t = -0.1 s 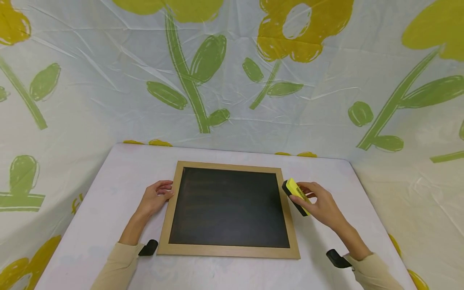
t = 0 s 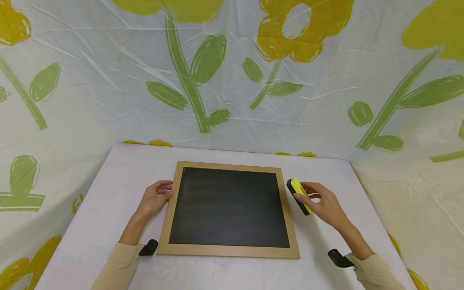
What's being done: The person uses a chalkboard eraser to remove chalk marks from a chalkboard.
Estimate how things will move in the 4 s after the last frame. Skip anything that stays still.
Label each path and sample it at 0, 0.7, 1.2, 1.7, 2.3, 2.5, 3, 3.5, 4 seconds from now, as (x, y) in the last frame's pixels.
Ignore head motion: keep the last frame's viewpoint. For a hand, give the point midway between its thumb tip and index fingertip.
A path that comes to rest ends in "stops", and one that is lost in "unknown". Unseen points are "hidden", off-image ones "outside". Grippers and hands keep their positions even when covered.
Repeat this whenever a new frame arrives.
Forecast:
yellow and black chalkboard eraser: (300, 197) (313, 192) (315, 195) (315, 193) (309, 191) (310, 191) (314, 192) (318, 192) (318, 193)
right hand: (306, 191) (323, 186) (326, 188) (325, 188) (320, 187) (321, 186) (328, 184) (329, 187) (330, 189)

